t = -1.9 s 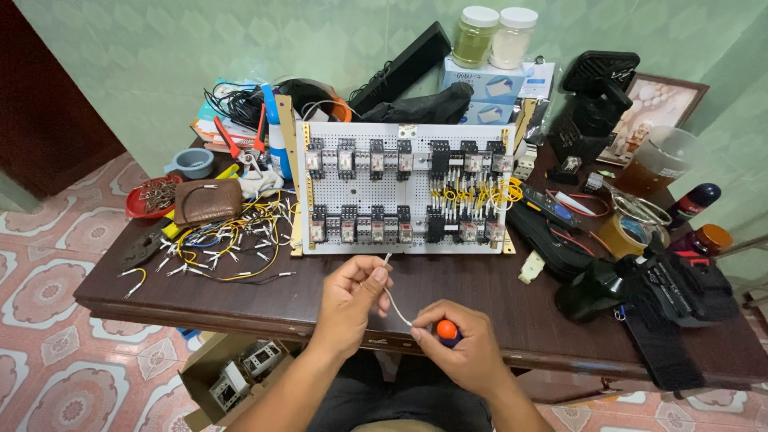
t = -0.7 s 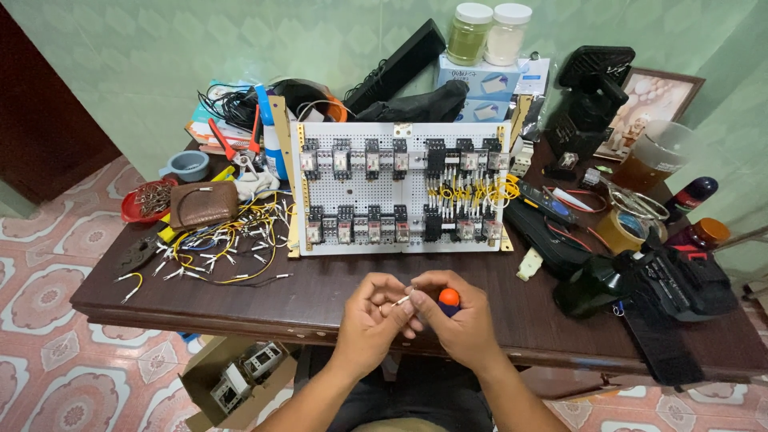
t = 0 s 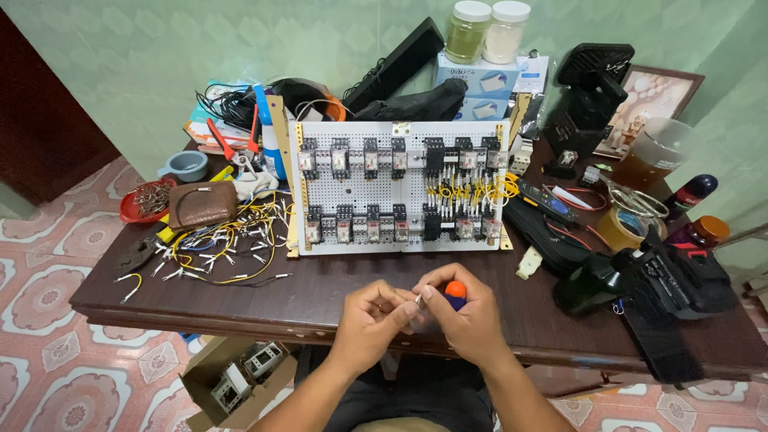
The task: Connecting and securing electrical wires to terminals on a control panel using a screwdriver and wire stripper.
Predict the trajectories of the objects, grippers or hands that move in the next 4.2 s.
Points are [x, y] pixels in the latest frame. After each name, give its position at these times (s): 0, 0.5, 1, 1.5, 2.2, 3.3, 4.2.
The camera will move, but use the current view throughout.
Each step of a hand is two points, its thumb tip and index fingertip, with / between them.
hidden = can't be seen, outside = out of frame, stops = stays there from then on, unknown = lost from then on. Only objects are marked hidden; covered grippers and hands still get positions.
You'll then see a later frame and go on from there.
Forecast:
orange and blue screwdriver: [455, 296] [454, 301] [513, 302] [517, 310] [510, 319] stops
short white wire with ferrules: [416, 302] [428, 265] [438, 230] [437, 184] [423, 185] [433, 188] [435, 189]
left hand: [415, 306]/[405, 312] [423, 303]/[420, 300] [439, 228]/[434, 224] [439, 181]/[440, 188] [421, 186]/[423, 192] [433, 187]/[435, 198] [433, 179]/[435, 191]
right hand: [426, 289]/[423, 290] [425, 292]/[430, 297] [486, 279]/[487, 253] [490, 292]/[489, 272] [485, 301]/[482, 284] [487, 307]/[478, 295] [486, 311]/[478, 299]

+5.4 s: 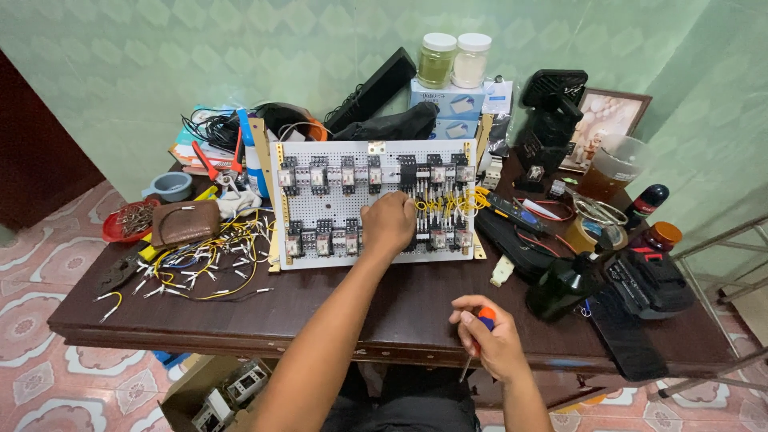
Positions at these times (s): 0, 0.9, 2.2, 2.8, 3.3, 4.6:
orange and blue screwdriver: [482, 326] [482, 330] [450, 192] [433, 196] [419, 193] hidden
right hand: [463, 313]/[454, 307] [461, 317]/[454, 309] [427, 191]/[431, 182] [413, 198]/[419, 185] [406, 201]/[425, 188] [427, 184]/[413, 174]

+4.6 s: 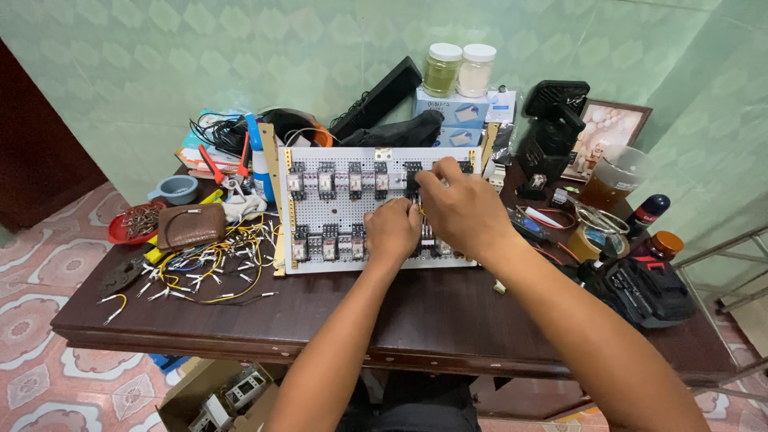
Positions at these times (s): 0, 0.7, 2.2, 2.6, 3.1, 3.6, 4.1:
orange and blue screwdriver: hidden hidden [484, 293] [481, 296] [480, 295] [484, 289] [460, 209]
right hand: [435, 192]/[422, 183] [432, 196]/[419, 185] [505, 285]/[503, 282] [498, 285]/[497, 282] [498, 287]/[497, 280] [508, 286]/[506, 282] [464, 214]/[468, 211]

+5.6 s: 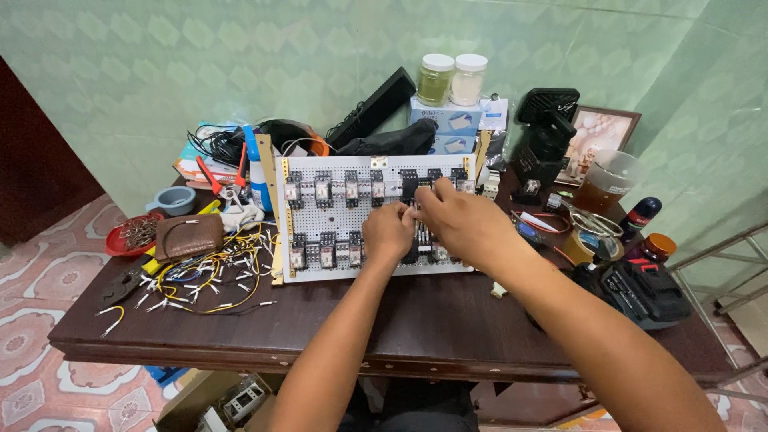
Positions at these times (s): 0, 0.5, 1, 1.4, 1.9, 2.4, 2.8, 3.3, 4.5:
orange and blue screwdriver: hidden hidden hidden hidden [433, 219] [482, 303] [469, 320] stops
left hand: [410, 213]/[412, 217] [410, 211]/[411, 215] [409, 210]/[409, 214] [410, 210]/[410, 216] [410, 215]/[410, 219] [412, 219]/[407, 226] [411, 222]/[408, 234] [410, 225]/[409, 230] [414, 224]/[413, 223]
right hand: [430, 211]/[428, 205] [434, 217]/[425, 208] [435, 216]/[432, 215] [433, 208]/[435, 213] [422, 212]/[428, 211] [493, 273]/[491, 283] [480, 296]/[479, 311] stops

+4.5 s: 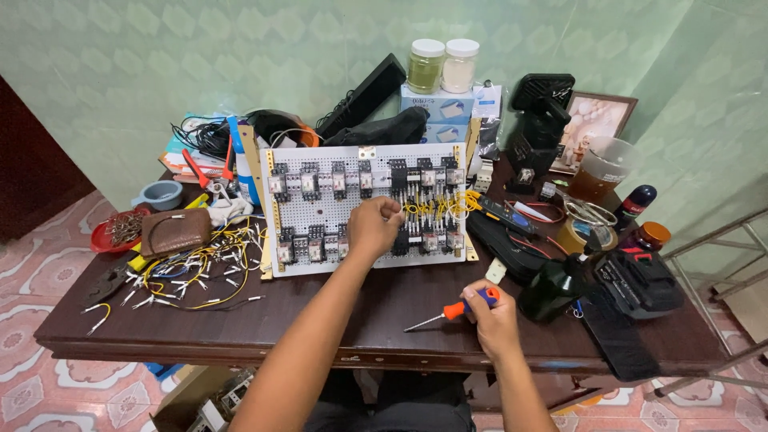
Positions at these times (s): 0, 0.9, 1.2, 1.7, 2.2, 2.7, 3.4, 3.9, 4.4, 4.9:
orange and blue screwdriver: [454, 311] [453, 311] [453, 310] [452, 305] [436, 262] [420, 247] [409, 234] [408, 230] [412, 229] [419, 232]
right hand: [467, 290]/[464, 301] [465, 291]/[462, 301] [465, 292]/[462, 301] [467, 288]/[463, 293] [436, 273]/[446, 262] [414, 257]/[418, 243] [414, 247]/[411, 249] [414, 248]/[407, 247] [414, 244]/[409, 239] [418, 245]/[413, 240]

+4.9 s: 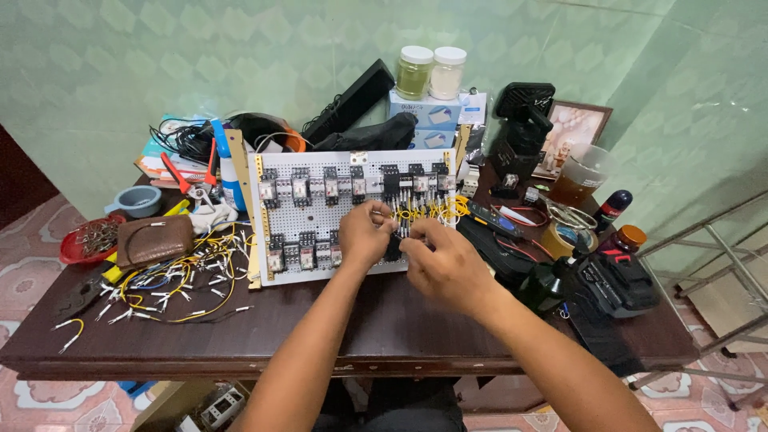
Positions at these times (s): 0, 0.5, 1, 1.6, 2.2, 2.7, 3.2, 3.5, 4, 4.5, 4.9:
orange and blue screwdriver: [412, 239] [413, 245] [412, 250] [412, 251] [452, 270] [450, 275] [443, 272] [446, 271] [442, 272] stops
right hand: [410, 252]/[405, 247] [411, 257]/[412, 253] [404, 263]/[407, 258] [413, 265]/[409, 262] [463, 268]/[457, 267] [462, 270]/[459, 271] [454, 270]/[449, 271] [457, 269]/[454, 270] [454, 268]/[450, 269] stops

